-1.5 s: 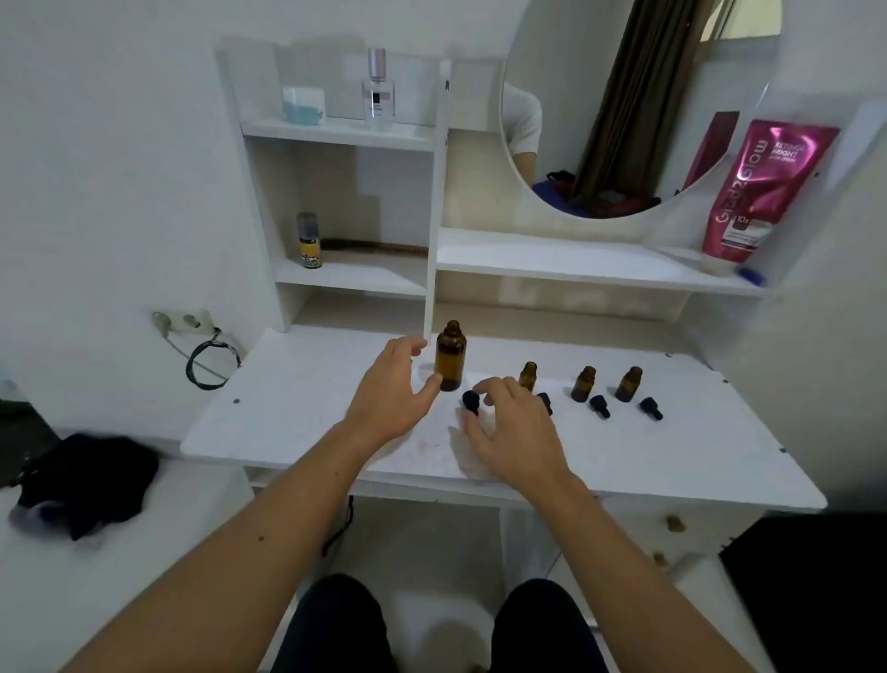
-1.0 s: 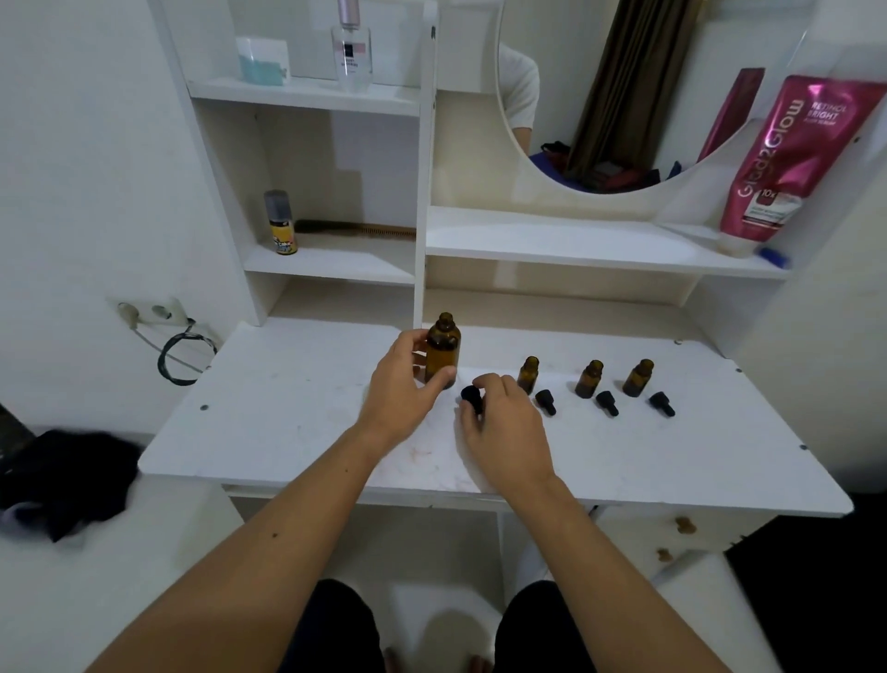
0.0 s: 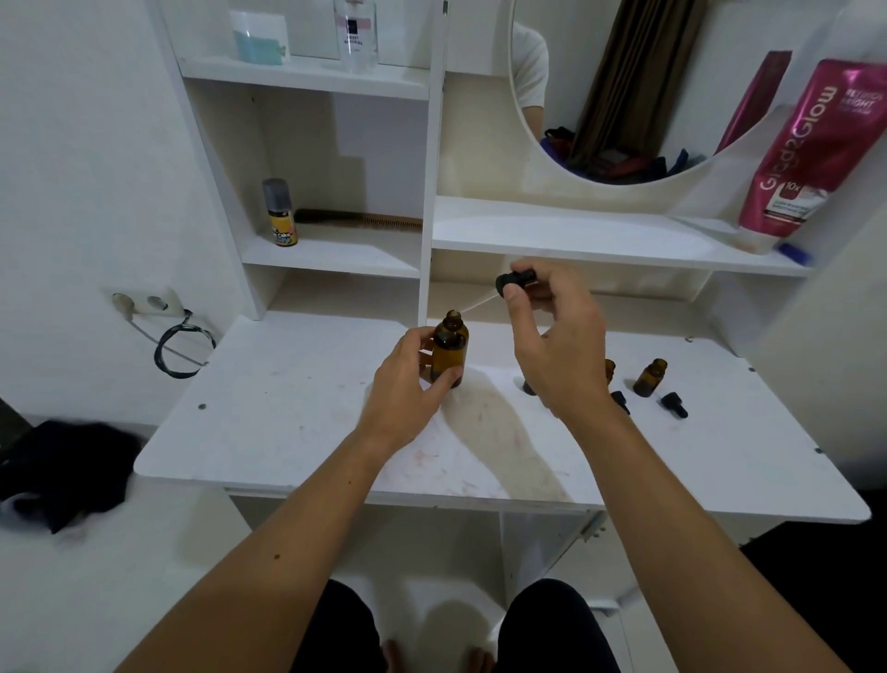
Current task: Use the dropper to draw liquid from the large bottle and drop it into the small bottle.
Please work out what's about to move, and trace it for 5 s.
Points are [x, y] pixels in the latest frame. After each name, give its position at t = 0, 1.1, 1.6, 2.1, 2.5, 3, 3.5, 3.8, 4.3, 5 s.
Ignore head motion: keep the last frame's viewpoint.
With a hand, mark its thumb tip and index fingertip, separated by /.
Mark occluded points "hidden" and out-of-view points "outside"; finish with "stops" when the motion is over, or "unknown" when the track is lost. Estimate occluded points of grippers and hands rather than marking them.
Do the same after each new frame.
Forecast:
large glass dropper with black cap: [509, 283] [452, 315] [467, 270] [525, 252] [586, 293] [581, 309] [569, 320] [571, 318] [585, 285] [483, 259]
left hand: [461, 369]/[439, 333] [457, 367]/[435, 334] [458, 368]/[435, 333] [448, 374]/[406, 339] [520, 395]/[509, 375] [547, 381]/[538, 360] [543, 380]/[535, 361] [541, 380]/[534, 361] [534, 381]/[516, 347] [464, 366]/[429, 333]
right hand: [516, 289]/[517, 266] [454, 298]/[450, 298] [473, 257]/[467, 250] [537, 236]/[532, 228] [598, 278]/[593, 271] [593, 296]/[590, 290] [579, 306]/[575, 308] [580, 304]/[577, 304] [601, 271]/[600, 267] [495, 238]/[496, 236]

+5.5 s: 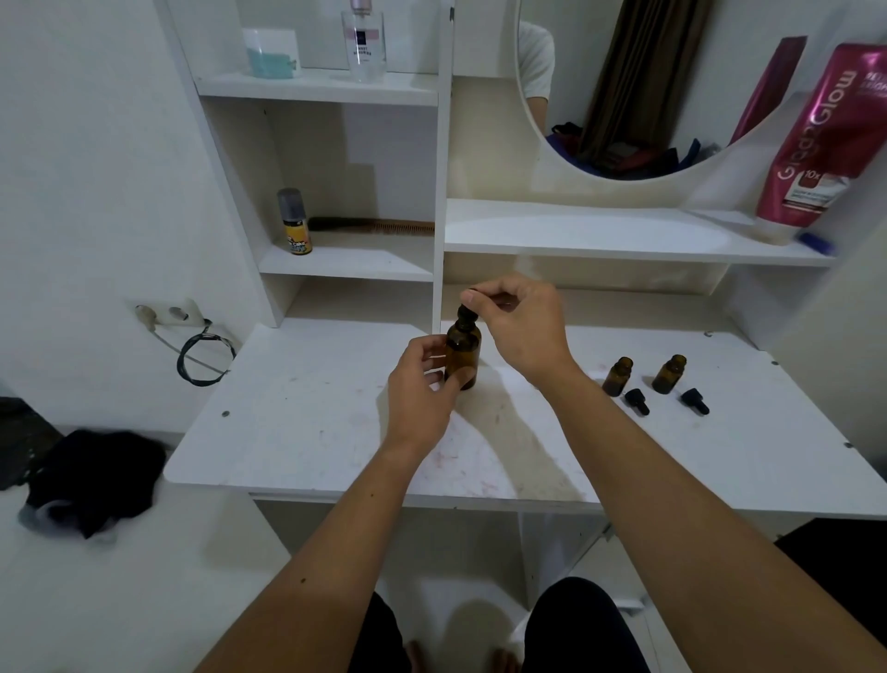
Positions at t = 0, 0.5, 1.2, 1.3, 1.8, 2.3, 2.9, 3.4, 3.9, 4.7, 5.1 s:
large glass dropper with black cap: [467, 314] [467, 309] [545, 253] [569, 266] [610, 301] [581, 320] [576, 318] [577, 291] [514, 257] [467, 312] [464, 306]
left hand: [469, 367]/[446, 339] [470, 366]/[447, 340] [475, 372]/[422, 340] [481, 377]/[430, 351] [560, 388]/[534, 352] [558, 375]/[547, 358] [558, 376]/[548, 357] [538, 384]/[524, 360] [469, 370]/[437, 348] [476, 367]/[449, 339] [477, 366]/[451, 338]
right hand: [470, 295]/[469, 294] [469, 289]/[471, 287] [561, 233]/[560, 230] [583, 248]/[583, 243] [626, 282]/[623, 278] [590, 303]/[588, 309] [586, 305]/[581, 298] [589, 276]/[589, 267] [528, 242]/[527, 231] [470, 296]/[470, 295] [464, 290]/[467, 286]

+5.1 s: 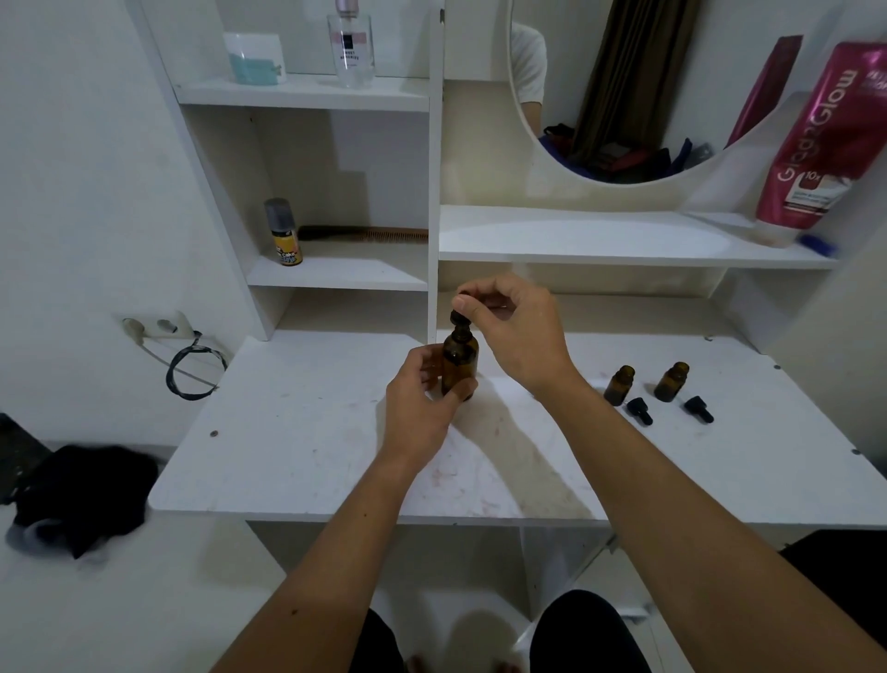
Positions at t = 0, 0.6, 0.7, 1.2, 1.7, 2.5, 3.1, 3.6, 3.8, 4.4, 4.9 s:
large glass dropper with black cap: [460, 318] [516, 256] [537, 261] [607, 306] [581, 325] [581, 326] [568, 288] [507, 265] [497, 264] [474, 292] [461, 328]
left hand: [475, 378]/[447, 349] [473, 383]/[432, 344] [476, 386]/[429, 350] [547, 398]/[525, 374] [558, 388]/[547, 368] [557, 388]/[546, 365] [527, 396]/[512, 376] [459, 379]/[419, 353] [465, 380]/[434, 346] [465, 378]/[444, 350] [465, 378]/[444, 350]
right hand: [460, 301]/[462, 296] [528, 241]/[530, 232] [551, 245]/[553, 234] [624, 294]/[624, 282] [593, 311]/[593, 307] [591, 312]/[590, 305] [583, 273]/[583, 264] [522, 250]/[523, 239] [509, 248]/[511, 238] [483, 279]/[482, 269] [471, 304]/[474, 293]

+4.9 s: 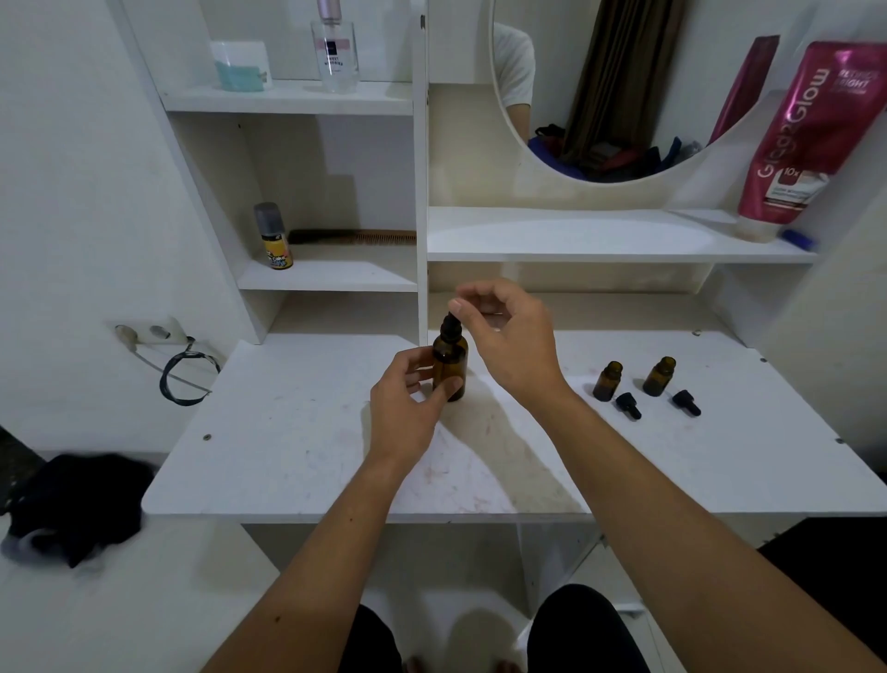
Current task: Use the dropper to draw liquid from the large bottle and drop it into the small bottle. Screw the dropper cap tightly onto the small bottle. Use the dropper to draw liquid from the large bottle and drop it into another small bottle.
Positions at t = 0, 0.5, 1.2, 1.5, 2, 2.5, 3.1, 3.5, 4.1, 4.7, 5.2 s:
small black dropper cap: [562, 408] [562, 408] [576, 400] [596, 373] [558, 349] [542, 361] stops
left hand: [455, 377]/[434, 349] [454, 383]/[415, 357] [545, 395]/[523, 360] [546, 387]/[532, 365] [542, 387]/[533, 367] [538, 389]/[536, 371] [533, 390]/[534, 372] [536, 388]/[534, 369] [535, 388]/[531, 369] [531, 391]/[529, 368] [496, 399]/[480, 391]
right hand: [459, 303]/[462, 292] [532, 319]/[535, 307] [579, 402]/[584, 396] [605, 378]/[602, 360] [568, 351]/[557, 341] [532, 362]/[545, 353] [531, 364]/[548, 356] [542, 362]/[544, 351] [539, 367]/[545, 362] [533, 363]/[542, 357] [504, 335]/[512, 315]

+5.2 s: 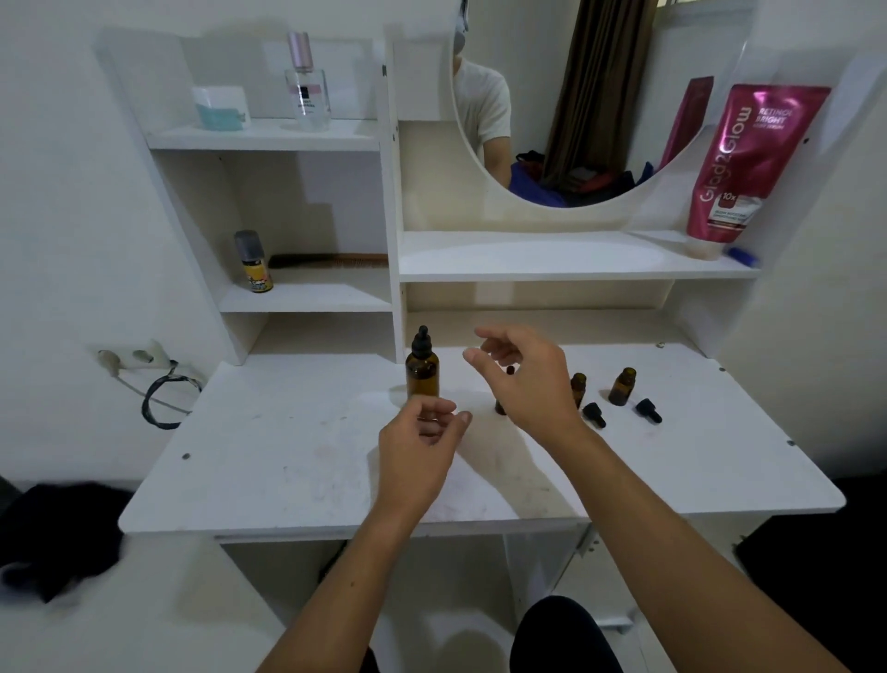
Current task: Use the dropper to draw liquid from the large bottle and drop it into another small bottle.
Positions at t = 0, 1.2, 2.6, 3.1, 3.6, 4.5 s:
large glass dropper with black cap: [421, 343] [423, 345] [627, 319] [625, 330] [606, 338] [614, 318]
left hand: [465, 411]/[450, 404] [435, 392]/[409, 367] [594, 422]/[563, 385] [585, 396]/[568, 372] [577, 396]/[573, 376] [571, 411]/[546, 377]
right hand: [470, 349]/[478, 331] [425, 330]/[421, 329] [644, 307]/[640, 299] [643, 319]/[637, 315] [620, 325]/[616, 330] [631, 307]/[628, 302]

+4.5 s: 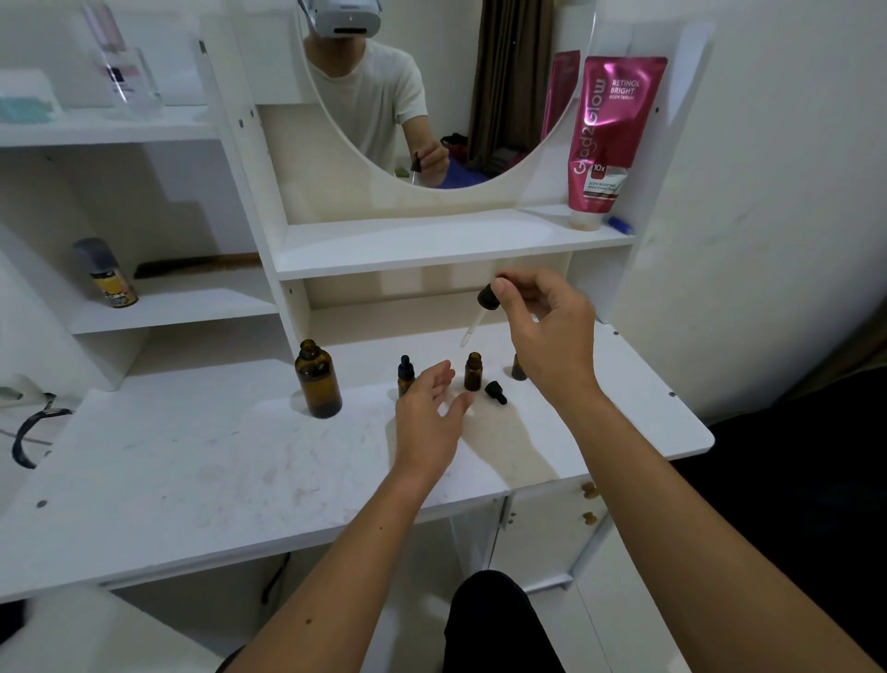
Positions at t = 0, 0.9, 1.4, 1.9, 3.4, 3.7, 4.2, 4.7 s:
large glass dropper with black cap: [489, 297] [320, 282] [305, 340] [309, 347] [463, 297] [508, 302] [498, 316] [487, 321]
left hand: [471, 393]/[447, 362] [328, 393]/[290, 368] [331, 393]/[305, 370] [331, 393]/[304, 368] [419, 413]/[394, 391] [484, 395]/[459, 365] [480, 375]/[473, 359] [476, 376]/[473, 361]
right hand: [502, 285]/[500, 280] [331, 265]/[328, 259] [304, 321]/[304, 323] [308, 330]/[309, 331] [475, 282]/[472, 275] [522, 287]/[519, 281] [511, 303]/[506, 303] [496, 308]/[492, 311]

